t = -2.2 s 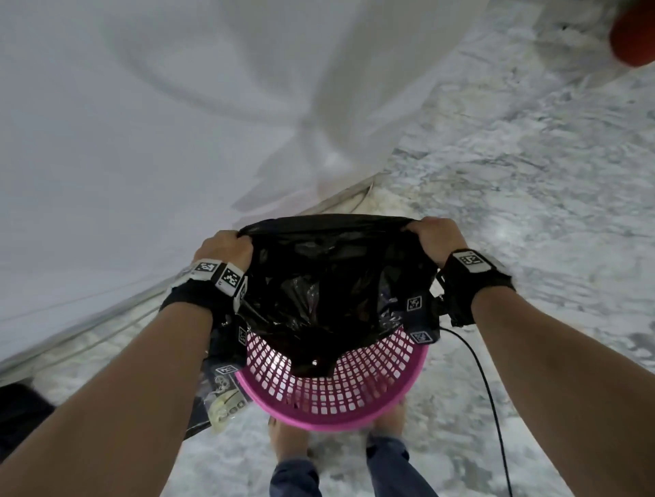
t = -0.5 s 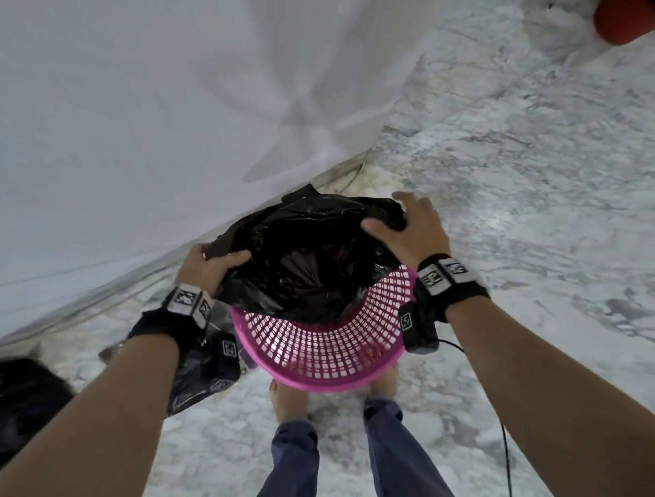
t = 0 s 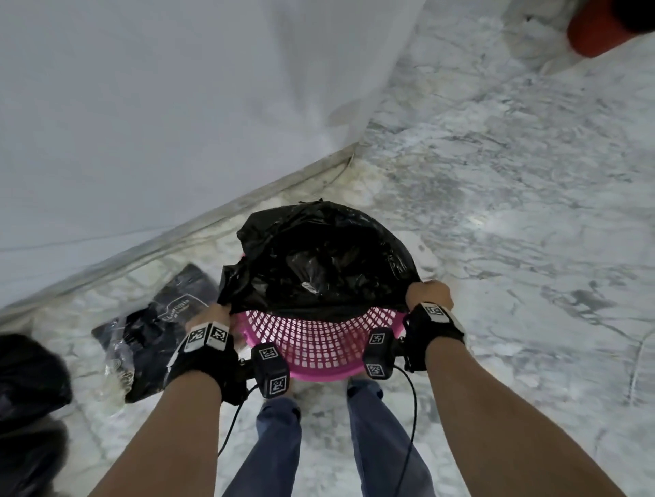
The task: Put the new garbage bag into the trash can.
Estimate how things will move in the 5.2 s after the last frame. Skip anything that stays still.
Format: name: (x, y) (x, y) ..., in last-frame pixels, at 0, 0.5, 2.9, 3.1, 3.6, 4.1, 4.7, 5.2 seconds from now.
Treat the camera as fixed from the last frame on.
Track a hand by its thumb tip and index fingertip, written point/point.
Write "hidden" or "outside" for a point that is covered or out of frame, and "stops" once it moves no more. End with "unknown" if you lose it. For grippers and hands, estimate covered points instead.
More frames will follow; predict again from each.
black garbage bag: (319, 262) (326, 217) (335, 246) (328, 267) (333, 267) (336, 263) (333, 256) (324, 270)
left hand: (228, 307)/(231, 312) (255, 302)/(246, 287) (278, 241)/(263, 212) (246, 243)/(233, 235) (237, 231)/(219, 215) (281, 243)/(262, 246) (243, 242)/(237, 246) (274, 220)/(259, 247)
right hand: (419, 290)/(417, 294) (412, 254)/(424, 244) (392, 255)/(396, 268) (408, 288)/(413, 275) (404, 246)/(399, 252) (405, 229)/(406, 251) (399, 244)/(418, 250) (378, 251)/(376, 227)

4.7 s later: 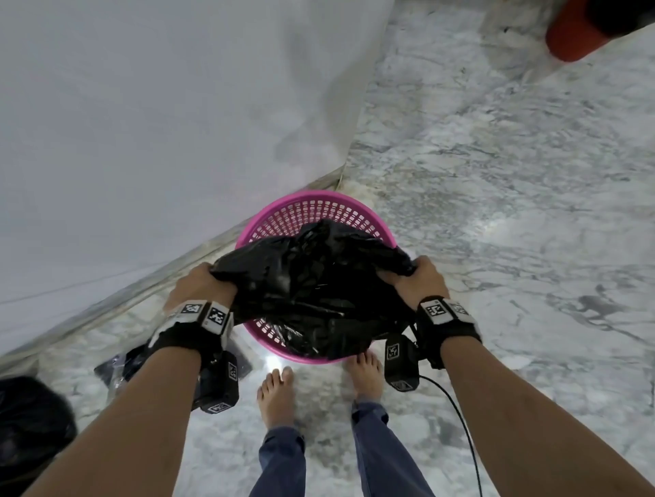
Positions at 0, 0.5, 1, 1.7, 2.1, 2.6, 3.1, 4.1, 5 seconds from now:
black garbage bag: (317, 287) (309, 301) (304, 276) (305, 274) (314, 264) (314, 248) (311, 260) (313, 256) (324, 277)
left hand: (226, 280)/(222, 283) (255, 256)/(243, 284) (268, 227)/(250, 250) (292, 215)/(294, 211) (244, 218)/(247, 220) (265, 190)/(263, 201) (236, 238)/(233, 250) (240, 229)/(236, 244) (228, 321)/(233, 326)
right hand: (383, 270)/(403, 274) (363, 277)/(360, 253) (330, 223)/(332, 215) (311, 242)/(312, 212) (363, 228)/(362, 220) (368, 195)/(371, 205) (410, 243)/(407, 246) (388, 227)/(398, 232) (402, 317)/(401, 327)

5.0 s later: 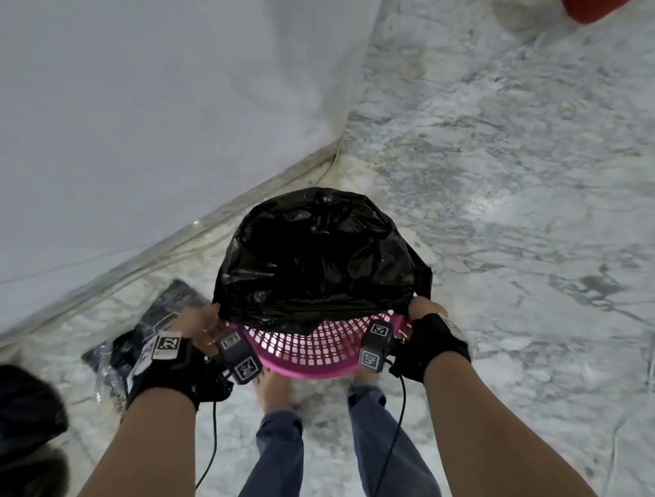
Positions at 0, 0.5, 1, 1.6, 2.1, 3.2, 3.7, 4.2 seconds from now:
black garbage bag: (320, 259) (314, 221) (317, 225) (313, 237) (308, 209) (307, 211) (304, 223) (299, 231)
left hand: (218, 308)/(222, 313) (224, 273)/(230, 286) (257, 270)/(277, 304) (271, 325)/(273, 324) (272, 285)/(271, 289) (272, 286)/(271, 288) (275, 305)/(275, 302) (280, 322)/(280, 316)
right hand: (403, 301)/(402, 312) (403, 265)/(394, 279) (375, 265)/(366, 304) (375, 311)/(366, 307) (374, 288)/(371, 283) (363, 279)/(359, 284) (369, 302)/(368, 296) (367, 295)/(361, 292)

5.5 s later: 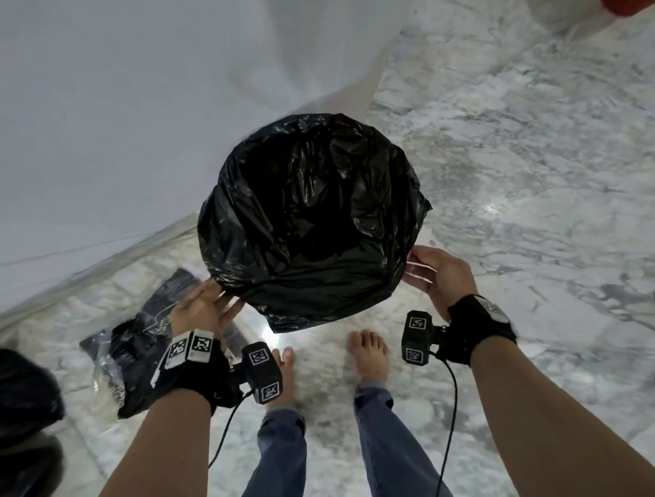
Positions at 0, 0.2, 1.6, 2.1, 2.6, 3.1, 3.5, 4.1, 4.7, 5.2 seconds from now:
black garbage bag: (312, 220) (308, 217) (312, 240) (310, 242) (311, 245) (310, 238) (309, 233) (308, 219) (309, 219) (318, 220)
left hand: (219, 290)/(222, 282) (213, 285)/(215, 277) (259, 314)/(253, 310) (260, 316)/(263, 310) (282, 341)/(280, 333) (277, 337)/(280, 331) (285, 335)/(288, 340) (272, 321)/(282, 322) (277, 304)/(285, 309) (282, 318)/(281, 315)
right hand: (418, 255)/(409, 254) (426, 239)/(413, 252) (407, 274)/(407, 268) (411, 275)/(417, 271) (407, 305)/(397, 290) (405, 295)/(393, 293) (402, 296)/(389, 296) (396, 280)/(388, 284) (414, 261)/(415, 263) (419, 255)/(417, 259)

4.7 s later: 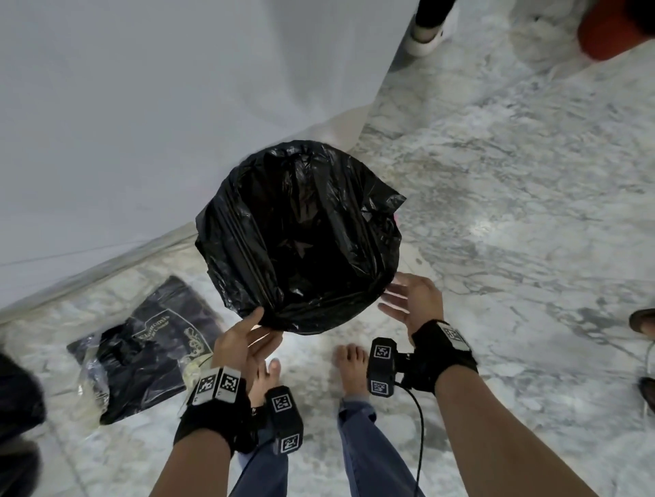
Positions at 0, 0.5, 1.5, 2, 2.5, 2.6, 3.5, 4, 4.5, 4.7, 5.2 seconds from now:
black garbage bag: (299, 236) (308, 237) (309, 231) (307, 236) (303, 233) (305, 232) (313, 234) (315, 236) (317, 235) (317, 234) (318, 239)
left hand: (265, 314)/(271, 319) (268, 328)/(267, 325) (263, 310)/(235, 300) (297, 345)/(301, 332) (298, 364)/(295, 327) (297, 343)/(294, 324) (225, 276)/(223, 275) (225, 284)/(229, 271) (236, 244)/(231, 239) (212, 233)/(204, 227) (296, 249)/(279, 238)
right hand: (396, 279)/(397, 280) (401, 274)/(398, 277) (404, 268)/(413, 258) (356, 334)/(353, 320) (350, 326)/(348, 320) (352, 317)/(353, 317) (411, 237)/(411, 242) (410, 243)/(398, 243) (408, 210)/(403, 225) (428, 205)/(428, 211) (334, 239)/(350, 206)

